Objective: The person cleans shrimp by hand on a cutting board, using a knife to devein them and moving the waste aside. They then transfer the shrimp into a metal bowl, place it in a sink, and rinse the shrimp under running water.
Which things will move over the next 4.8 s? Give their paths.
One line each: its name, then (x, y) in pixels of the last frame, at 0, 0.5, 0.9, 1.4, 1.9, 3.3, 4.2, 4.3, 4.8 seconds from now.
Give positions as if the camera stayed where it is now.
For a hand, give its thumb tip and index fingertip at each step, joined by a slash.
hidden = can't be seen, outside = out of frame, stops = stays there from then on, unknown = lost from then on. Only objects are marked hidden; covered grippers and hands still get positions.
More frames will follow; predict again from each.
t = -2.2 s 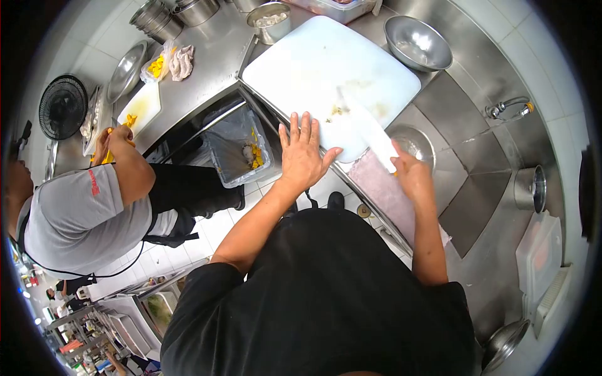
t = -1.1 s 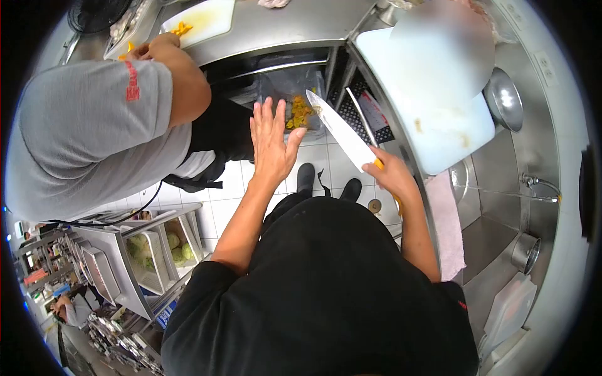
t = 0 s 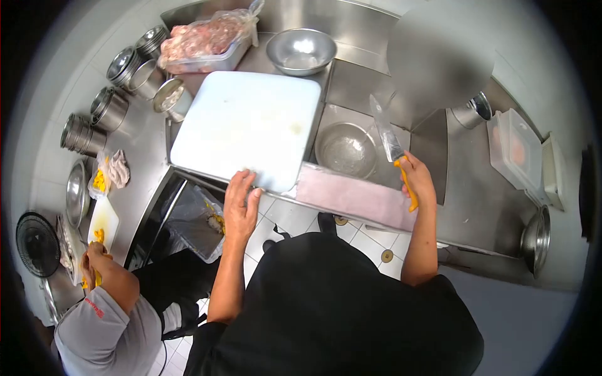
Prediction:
yellow-handled knife: (393, 150) (419, 131) (479, 111) (447, 28) (440, 22) stops
empty shiny steel bowl: (301, 51) (301, 51) (301, 51) (301, 51) (309, 54) (274, 47) stops
wide steel mixing bowl: (345, 150) (345, 150) (345, 150) (345, 150) (345, 150) (348, 151) (361, 130) (366, 126) (370, 129)
small steel pot: (174, 100) (174, 100) (174, 100) (174, 100) (174, 100) (170, 100) (212, 62) (266, 69) (364, 124)
batch of peeled shrimp: (171, 98) (171, 98) (171, 98) (171, 98) (171, 98) hidden (224, 49) (284, 57) (373, 112)
left hand: (259, 190)/(253, 175) (391, 88)/(388, 87) (410, 69)/(407, 83) (327, 56)/(319, 35) (288, 67)/(281, 67) (200, 92)/(169, 85) (218, 70)/(208, 72) (270, 82)/(262, 77) (373, 119)/(362, 111)
right hand: (403, 160)/(403, 152) (421, 152)/(418, 134) (487, 141)/(488, 130) (463, 39)/(463, 31) (434, 29)/(433, 21) (374, 153)/(375, 147) (381, 121)/(380, 114) (384, 113)/(383, 103) (375, 127)/(377, 130)

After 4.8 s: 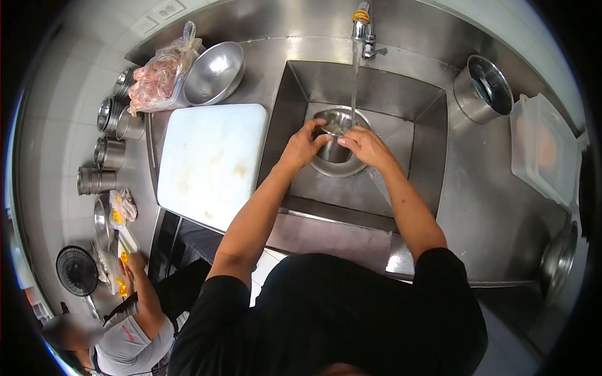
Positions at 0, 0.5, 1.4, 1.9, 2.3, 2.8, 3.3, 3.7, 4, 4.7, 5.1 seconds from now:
wide steel mixing bowl: (340, 144) (340, 144) (340, 144) (340, 144) (340, 144) (340, 144) (340, 144) (337, 137) (354, 139) (387, 141) (351, 135)
small steel pot: (334, 135) (333, 157) (347, 115) (344, 134) (353, 171) (276, 48) (275, 42) stops
batch of peeled shrimp: (334, 127) (335, 136) (337, 151) (337, 151) (337, 151) (337, 151) (337, 151) (339, 142) (355, 144) (384, 144) (351, 140)
left hand: (332, 138)/(322, 125) (313, 157)/(304, 144) (337, 101)/(331, 87) (363, 90)/(364, 98) (323, 120)/(319, 117) (250, 159)/(242, 146) (255, 187)/(254, 178) (294, 177)/(288, 170) (306, 135)/(285, 130) (316, 155)/(304, 140) (319, 133)/(326, 131)
right hand: (340, 144)/(348, 144) (345, 132)/(347, 142) (351, 141)/(350, 136) (342, 131)/(346, 127) (351, 141)/(353, 149) (266, 52)/(270, 50) (368, 142)/(381, 136) (368, 140)/(375, 133) (392, 129)/(393, 115) (429, 134)/(439, 120) (406, 98)/(410, 88)

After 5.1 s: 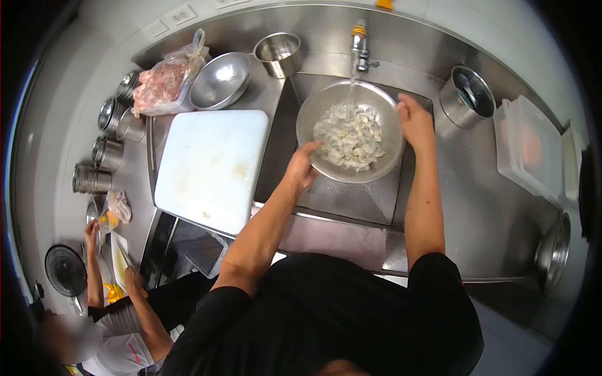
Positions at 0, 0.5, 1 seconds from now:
wide steel mixing bowl: (350, 131) (326, 118) (327, 123)
batch of peeled shrimp: (349, 136) (321, 129) (336, 125)
left hand: (317, 137)/(323, 137) (300, 123)/(314, 126) (314, 119)/(319, 124)
right hand: (397, 105)/(400, 97) (336, 137)/(335, 112) (328, 123)/(322, 100)

